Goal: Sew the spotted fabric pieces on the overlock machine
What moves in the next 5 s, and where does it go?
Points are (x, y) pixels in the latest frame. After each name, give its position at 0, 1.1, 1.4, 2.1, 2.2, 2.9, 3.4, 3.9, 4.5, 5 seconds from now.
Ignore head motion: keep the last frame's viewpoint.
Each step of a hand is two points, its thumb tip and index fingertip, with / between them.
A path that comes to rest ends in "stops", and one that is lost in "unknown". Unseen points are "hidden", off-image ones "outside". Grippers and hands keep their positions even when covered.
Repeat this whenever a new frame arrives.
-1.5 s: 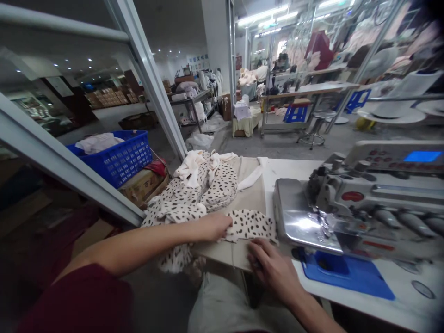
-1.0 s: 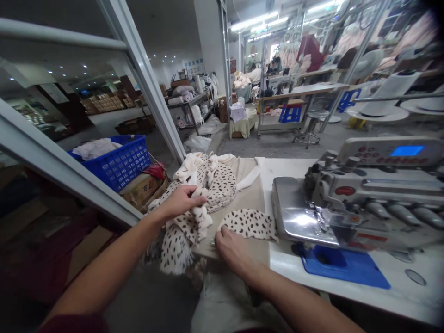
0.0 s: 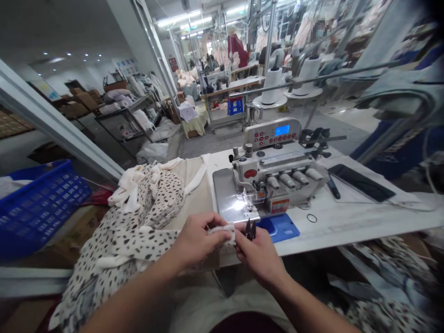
black thread snips: (250, 229) (264, 231) (266, 231) (272, 228) (273, 228) (261, 214) (257, 210) (257, 208) (268, 220) (267, 221)
short spotted fabric piece: (225, 236) (227, 246) (241, 234) hidden hidden hidden hidden hidden hidden hidden
long spotted fabric strip: (149, 243) (166, 230) (175, 233) (179, 231) (180, 231) (181, 231) (183, 230) stops
left hand: (229, 234)/(225, 230) (242, 216)/(240, 214) (244, 215)/(244, 217) (248, 230)/(257, 218) (248, 228)/(257, 217) (250, 224)/(255, 215) (250, 222)/(255, 213) (252, 219)/(255, 212) (253, 218)/(255, 216) (251, 222)/(258, 213)
right hand: (230, 228)/(227, 234) (248, 225)/(246, 234) (252, 222)/(249, 230) (261, 223)/(258, 233) (272, 221)/(267, 236) (265, 211)/(272, 221) (264, 211)/(271, 220) (263, 209)/(269, 218) (273, 218)/(271, 223) (272, 227)/(265, 223)

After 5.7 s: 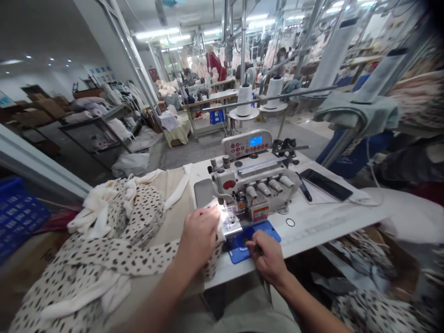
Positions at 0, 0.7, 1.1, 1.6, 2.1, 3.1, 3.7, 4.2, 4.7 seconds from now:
black thread snips: (246, 242) (263, 243) (251, 258) (189, 268) hidden hidden (182, 242) (299, 222) (277, 236)
short spotted fabric piece: (214, 261) (239, 236) (204, 285) (101, 314) outside stops
long spotted fabric strip: (139, 259) (155, 263) (132, 257) (63, 303) (131, 254) stops
wide spotted fabric piece: hidden hidden hidden hidden (67, 237) (66, 205) (125, 202) (225, 245) (251, 262)
left hand: (215, 222)/(223, 214) (241, 249)/(251, 240) (204, 241)/(212, 234) (124, 273)/(135, 268) (90, 256)/(103, 250) (37, 174)/(51, 173) (115, 210)/(123, 190) (186, 257)/(195, 233) unknown
right hand: (250, 242)/(254, 253) (248, 242)/(249, 240) (233, 260)/(234, 250) (189, 271)/(179, 246) (176, 265)/(169, 266) (194, 272)/(179, 262) (162, 248)/(171, 214) (291, 219)/(282, 216) (284, 241)/(277, 230)

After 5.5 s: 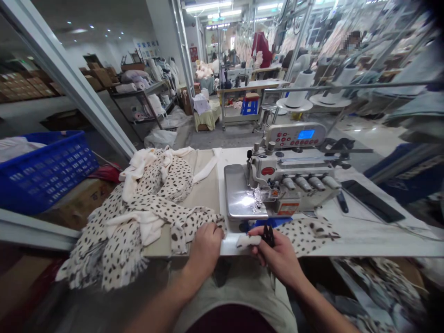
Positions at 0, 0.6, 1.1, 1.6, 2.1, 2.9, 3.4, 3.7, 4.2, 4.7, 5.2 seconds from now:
black thread snips: (268, 236) (238, 233) (236, 235) (248, 246) (259, 221) (259, 222) (258, 220) (260, 222) (262, 223) (273, 221) (278, 215)
short spotted fabric piece: (189, 229) (181, 224) (182, 215) (200, 216) (210, 246) (225, 237) (223, 233) (224, 232) (230, 233) (238, 210) (233, 209)
wide spotted fabric piece: (302, 234) (284, 235) (280, 233) (263, 233) (290, 234) (293, 234) (292, 233) (293, 233) (293, 231) (298, 230) (274, 237)
left hand: (220, 234)/(224, 238) (220, 226)/(220, 228) (210, 221)/(207, 222) (204, 214)/(200, 218) (238, 216)/(238, 207) (246, 215)/(243, 215) (245, 212)/(237, 213) (244, 211)/(238, 209) (251, 212)/(249, 208) (261, 221)/(266, 213) (256, 221)/(265, 216)
right hand: (254, 235)/(250, 236) (227, 231)/(229, 241) (232, 237)/(229, 227) (234, 245)/(234, 233) (244, 220)/(244, 222) (243, 223)/(249, 227) (245, 219)/(248, 227) (247, 218)/(250, 227) (252, 220)/(251, 228) (262, 215)/(260, 226) (285, 211)/(280, 230)

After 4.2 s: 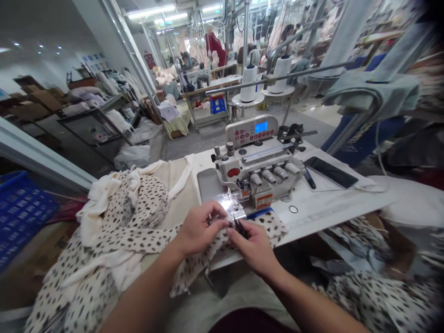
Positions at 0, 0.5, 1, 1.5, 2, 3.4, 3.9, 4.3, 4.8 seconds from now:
black thread snips: (240, 228) (251, 222) (254, 216) (243, 216) (242, 212) (260, 241) (269, 235) (277, 231) (272, 242)
short spotted fabric piece: (189, 271) (185, 246) (185, 246) (183, 246) (185, 245) (175, 237) (170, 245) (182, 251) (197, 265)
long spotted fabric strip: (142, 240) (144, 235) (144, 236) (144, 235) (145, 234) (138, 240) (135, 243) (135, 243) (135, 251)
wide spotted fabric piece: (269, 228) (274, 225) (255, 240) (251, 242) (251, 241) (249, 230) (223, 228) (245, 220) (244, 265)
left hand: (227, 221)/(224, 217) (239, 227)/(242, 217) (235, 227)/(242, 220) (235, 226)/(241, 223) (237, 225)/(243, 218) (217, 203)/(221, 199) (212, 224)/(205, 210) (260, 254)/(269, 235) (251, 253)/(251, 251)
right hand: (229, 229)/(231, 237) (239, 219)/(240, 231) (258, 210)/(259, 229) (249, 211)/(258, 222) (249, 210)/(256, 219) (249, 240)/(257, 248) (231, 233)/(225, 229) (263, 227)/(261, 219) (255, 255)/(250, 230)

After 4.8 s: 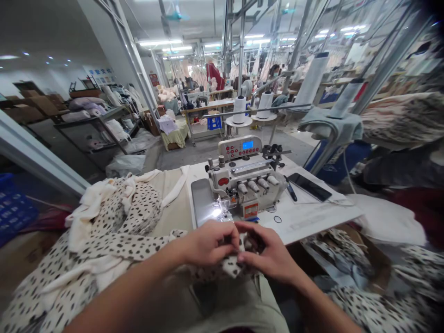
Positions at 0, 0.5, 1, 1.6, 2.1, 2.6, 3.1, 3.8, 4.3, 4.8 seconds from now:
black thread snips: (254, 242) (262, 253) (247, 246) (232, 238) (234, 239) (242, 234) stops
short spotted fabric piece: (187, 264) (170, 265) (171, 259) (189, 279) (171, 249) (171, 252) (173, 252) stops
long spotted fabric strip: (132, 247) (131, 248) (151, 252) (124, 250) (130, 247) (131, 245) (133, 243) (136, 242) stops
wide spotted fabric piece: (229, 264) (202, 239) (226, 256) (215, 234) (225, 248) (228, 243) (219, 215) (217, 209) (215, 206) (210, 203)
left hand: (235, 252)/(236, 250) (185, 203)/(186, 196) (206, 198)/(208, 186) (210, 230)/(217, 224) (219, 243)/(226, 227) (223, 237)/(226, 219) (229, 239)/(234, 226) (230, 239)/(235, 226) (229, 237)/(235, 225) (226, 237)/(234, 225)
right hand: (239, 254)/(236, 232) (246, 255)/(254, 264) (262, 299)/(263, 296) (219, 244)/(221, 246) (220, 243)/(220, 242) (231, 232)/(228, 239) stops

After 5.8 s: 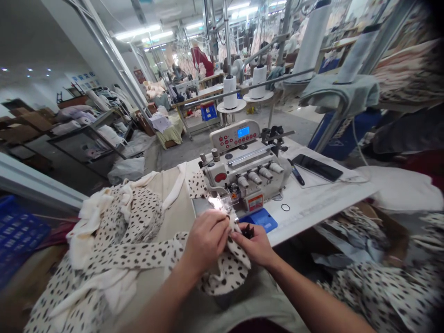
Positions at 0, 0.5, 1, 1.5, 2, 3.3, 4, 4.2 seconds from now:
short spotted fabric piece: (178, 254) (212, 262) (217, 255) (227, 244) (207, 213) (212, 210) (207, 204) (206, 203)
long spotted fabric strip: (137, 255) (144, 253) (144, 252) (145, 252) (147, 255) (235, 268) (234, 257) (234, 256)
wide spotted fabric piece: (200, 187) (200, 186) (200, 190) (199, 195) (195, 206) (196, 208) (195, 201) (196, 199)
right hand: (232, 233)/(230, 234) (230, 232)/(231, 235) (229, 231)/(235, 237) (229, 231)/(233, 236) (232, 229)/(233, 232) (238, 237)/(240, 237) (234, 238)/(232, 242) (233, 237)/(230, 239)

